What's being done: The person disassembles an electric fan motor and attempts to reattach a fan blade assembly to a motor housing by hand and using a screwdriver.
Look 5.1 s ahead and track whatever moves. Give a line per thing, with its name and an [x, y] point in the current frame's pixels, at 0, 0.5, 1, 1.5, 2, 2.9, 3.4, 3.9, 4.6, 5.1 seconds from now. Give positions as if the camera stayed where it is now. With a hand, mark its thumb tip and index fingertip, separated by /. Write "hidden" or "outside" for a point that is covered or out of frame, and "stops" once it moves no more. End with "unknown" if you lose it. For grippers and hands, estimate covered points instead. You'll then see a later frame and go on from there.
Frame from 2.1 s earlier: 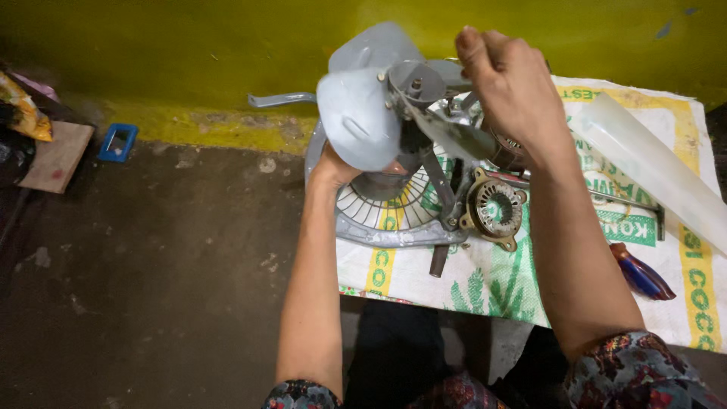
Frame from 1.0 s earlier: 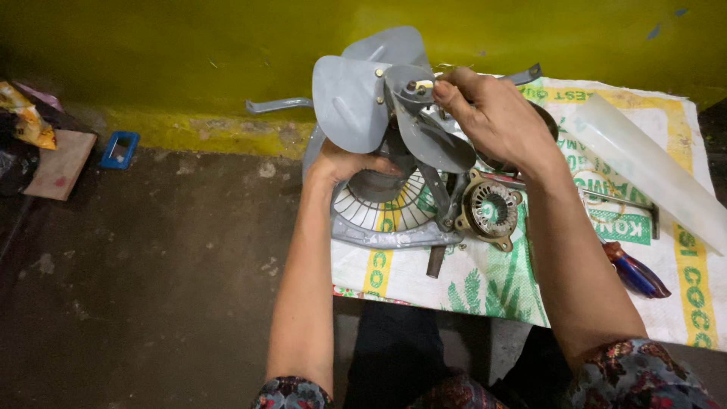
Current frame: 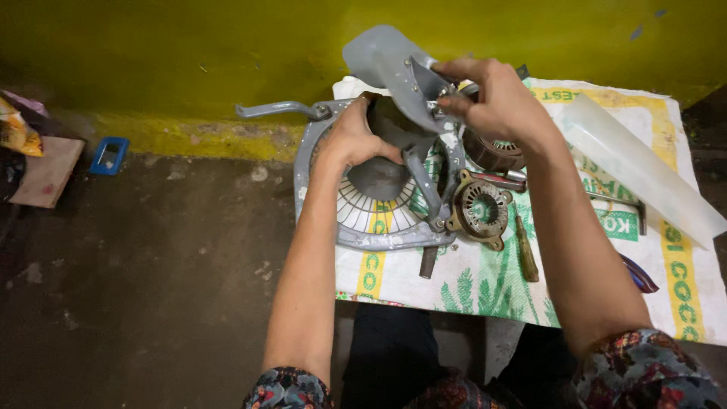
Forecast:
grey fan blade assembly: [418, 80] [446, 72] [452, 68] [451, 70] [469, 71] stops
round stator with brass mounting lugs: [480, 210] [480, 210] [480, 210] [480, 210] [480, 210] [497, 212] [506, 213] [503, 210] [505, 208] [512, 200]
left hand: [400, 158]/[377, 97] [406, 152]/[382, 95] [404, 152]/[382, 91] [405, 148]/[379, 92] [467, 155]/[481, 123] [503, 168]/[479, 183] [511, 167]/[504, 171] [508, 169]/[506, 170] [509, 173]/[509, 160] [537, 169]/[536, 164]
right hand: [439, 104]/[436, 67] [462, 82]/[448, 61] [472, 78]/[452, 55] [477, 68]/[487, 35] [515, 193]/[519, 183] [530, 202]/[527, 198] [547, 200]/[547, 194] [531, 203]/[534, 185] [529, 206]/[526, 191] [527, 245]/[544, 211]

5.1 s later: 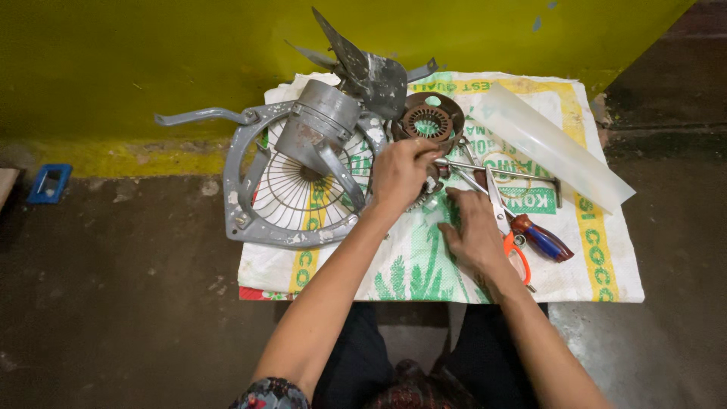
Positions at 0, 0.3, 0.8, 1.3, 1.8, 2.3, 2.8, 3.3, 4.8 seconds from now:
round stator with brass mounting lugs: [423, 184] [420, 180] [418, 182] [427, 167] [426, 165] [427, 168] [425, 168] [429, 173] [429, 173]
left hand: [437, 152]/[437, 149] [449, 149]/[449, 144] [431, 171]/[432, 140] [435, 158]/[449, 138] [441, 161]/[437, 126] [424, 166]/[424, 137] [427, 158]/[421, 135] [430, 215]/[426, 196] [433, 228]/[429, 227]
right hand: [442, 224]/[451, 191] [434, 223]/[445, 204] [431, 221]/[445, 210] [431, 220]/[444, 212] [433, 220]/[444, 212] [439, 216]/[448, 215] [439, 215]/[448, 213] [447, 211]/[449, 209] [435, 229]/[435, 227]

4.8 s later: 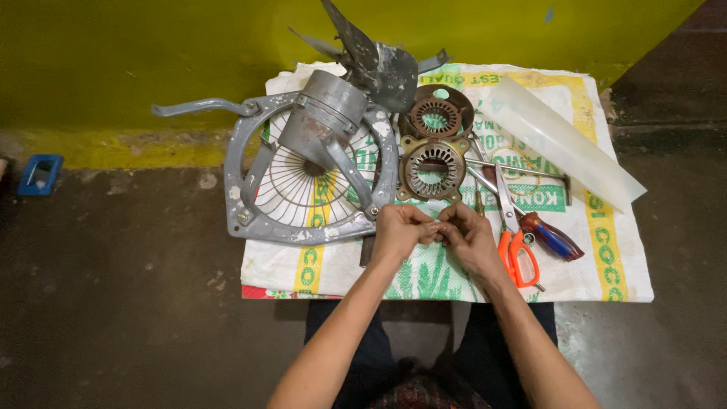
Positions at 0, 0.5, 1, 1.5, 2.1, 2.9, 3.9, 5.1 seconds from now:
grey fan blade assembly: [370, 64] [370, 64] [370, 64] [370, 64] [370, 64] [349, 47] [284, 92] [297, 88]
grey fan motor housing with frame and grille: [312, 160] [312, 160] [312, 160] [312, 160] [312, 160] [300, 155] [298, 175] [298, 175]
left hand: [436, 224]/[432, 224] [437, 230]/[433, 228] [434, 229]/[431, 232] [428, 229]/[430, 231] [431, 217]/[428, 216] [311, 109]/[294, 106] [251, 115]/[247, 103] [311, 85]/[273, 59]
right hand: [439, 225]/[439, 224] [437, 229]/[438, 230] [436, 230]/[437, 231] [437, 231]/[437, 230] [440, 225]/[437, 220] [357, 56]/[374, 41] [323, 152]/[318, 141] [345, 86]/[356, 75]

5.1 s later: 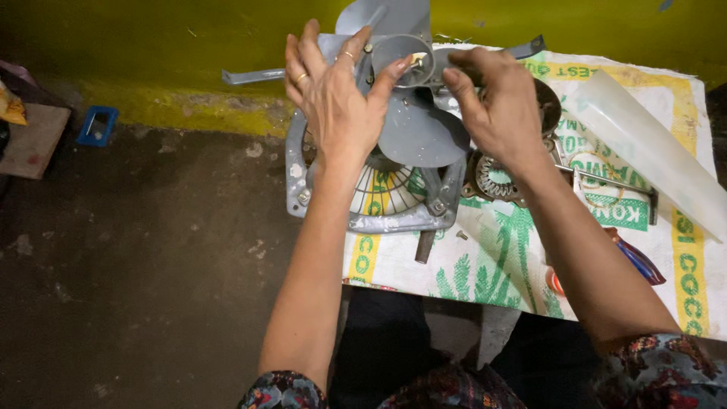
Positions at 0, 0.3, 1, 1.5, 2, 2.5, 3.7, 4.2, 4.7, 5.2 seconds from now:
left hand: [406, 67]/[366, 31] [404, 73]/[354, 44] [324, 88]/[343, 90] [345, 96]/[359, 95] [350, 92]/[363, 92] [360, 97]/[368, 97] [355, 97]/[362, 91] [345, 93]/[358, 91] [345, 95]/[359, 95] [339, 95]/[354, 94]
right hand: [447, 72]/[456, 60] [444, 71]/[458, 59] [454, 70]/[453, 64] [525, 14]/[504, 58] [543, 38]/[518, 62] [476, 64]/[486, 64] [476, 69]/[490, 42] [498, 85]/[481, 74] [418, 146]/[431, 101] [431, 124]/[455, 64]

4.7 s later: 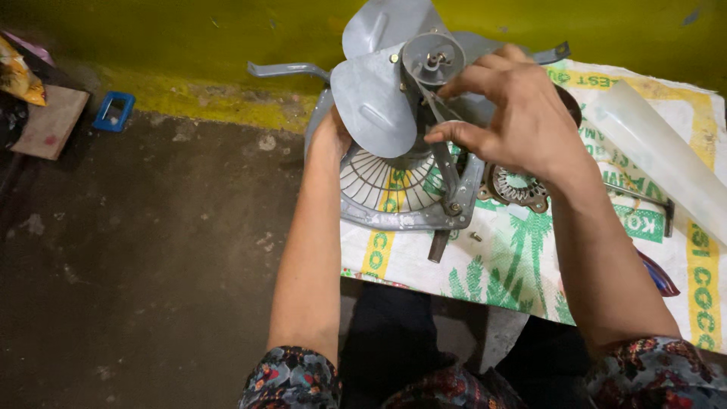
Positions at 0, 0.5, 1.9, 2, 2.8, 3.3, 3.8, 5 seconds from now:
left hand: [364, 90]/[378, 91] [358, 89]/[372, 90] [381, 93]/[388, 83] [381, 93]/[388, 82] [382, 100]/[386, 86] [382, 98]/[386, 85] [350, 68]/[360, 60] [450, 30]/[441, 20]
right hand: [437, 141]/[453, 97] [452, 119]/[480, 61] [530, 114]/[555, 21] [522, 116]/[553, 19] [408, 178]/[391, 138] [399, 160]/[377, 128] [448, 117]/[466, 72] [473, 68]/[488, 63]

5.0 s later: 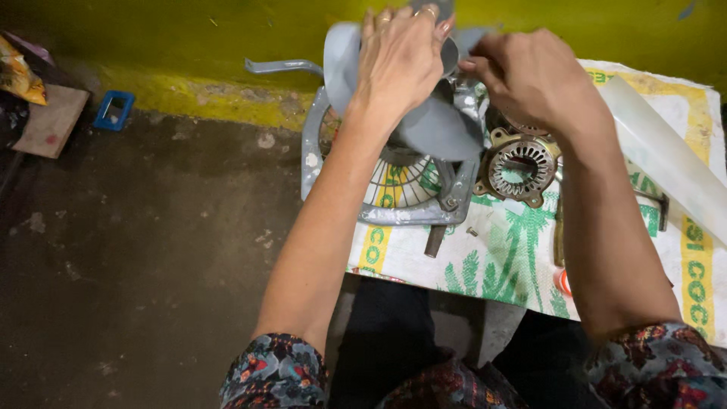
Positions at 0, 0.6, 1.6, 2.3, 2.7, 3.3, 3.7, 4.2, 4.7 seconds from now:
grey fan blade assembly: [420, 66] [417, 62] [413, 57] [419, 57] [424, 57] [529, 78] stops
round stator with brass mounting lugs: [519, 168] [519, 168] [519, 168] [519, 168] [519, 168] [530, 181] [528, 179] [551, 159] [544, 171]
left hand: [442, 24]/[434, 14] [450, 34]/[444, 24] [444, 37]/[436, 20] [471, 37]/[425, 15] [472, 32]/[418, 16] [518, 161]/[519, 127] [531, 164]/[516, 138] [556, 161]/[548, 134] [540, 194]/[535, 118]
right hand: [465, 61]/[480, 55] [485, 43]/[509, 58] [470, 57]/[485, 61] [472, 99]/[487, 69] [502, 87]/[524, 55] [553, 180]/[556, 160] [530, 201]/[560, 159] [554, 182]/[590, 147] [531, 201]/[562, 147]

